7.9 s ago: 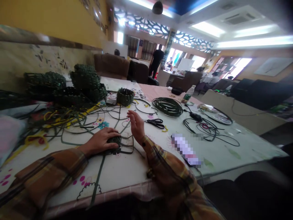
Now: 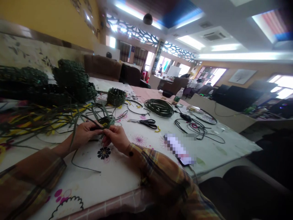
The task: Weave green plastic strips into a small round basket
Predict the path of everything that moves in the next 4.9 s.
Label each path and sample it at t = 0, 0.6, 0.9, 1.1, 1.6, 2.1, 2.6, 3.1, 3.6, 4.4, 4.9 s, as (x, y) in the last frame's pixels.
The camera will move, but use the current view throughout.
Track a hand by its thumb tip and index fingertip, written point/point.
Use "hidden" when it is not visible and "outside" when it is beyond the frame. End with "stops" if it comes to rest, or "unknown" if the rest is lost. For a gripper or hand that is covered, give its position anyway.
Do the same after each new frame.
partly woven green strip basket: (103, 124) (107, 122) (106, 123) (107, 122) (107, 122) (104, 129) (103, 129) (102, 130) (101, 131) (101, 127) (101, 130)
left hand: (104, 130)/(104, 130) (106, 133)/(108, 132) (107, 136)/(110, 134) (107, 139)/(110, 135) (106, 134)/(111, 133) (103, 126)/(102, 129) (101, 124)/(99, 128) (103, 125)/(103, 123) (102, 128)/(102, 131) (97, 138)/(102, 139) (97, 143)/(98, 144)
right hand: (102, 129)/(105, 135) (100, 130)/(105, 138) (101, 131)/(105, 140) (102, 130)/(107, 140) (105, 129)/(106, 129) (108, 124)/(109, 128) (110, 122)/(112, 128) (108, 125)/(111, 130) (105, 133)/(108, 132) (103, 139)/(105, 137) (108, 144)/(104, 140)

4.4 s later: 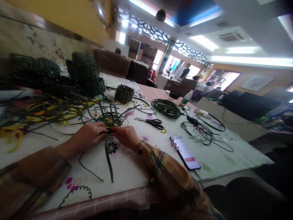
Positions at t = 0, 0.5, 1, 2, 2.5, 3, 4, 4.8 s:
partly woven green strip basket: (109, 122) (109, 125) (109, 127) (109, 130) stops
left hand: (105, 132)/(109, 134) (105, 137)/(105, 139) (107, 140)/(107, 142) (103, 144)/(105, 145) unknown
right hand: (111, 134)/(112, 132) (115, 140)/(111, 135) (117, 143)/(116, 144) (112, 149)/(112, 144) (113, 145)/(115, 149) (110, 149)/(114, 151) (114, 149)/(113, 153) (110, 148)/(112, 151)

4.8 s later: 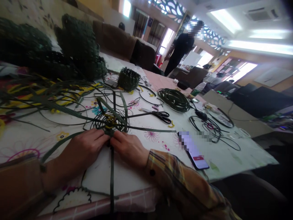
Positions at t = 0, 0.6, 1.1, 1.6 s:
left hand: (104, 140)/(107, 142) (102, 137)/(106, 137) (100, 141)/(105, 139) (89, 153)/(91, 155)

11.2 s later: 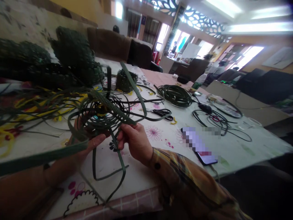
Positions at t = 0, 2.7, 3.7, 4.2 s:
partly woven green strip basket: (101, 115) (101, 123) (103, 124) (104, 124)
right hand: (120, 125)/(120, 130) (113, 130)/(114, 140) (111, 131)/(111, 137) (113, 130)/(112, 140)

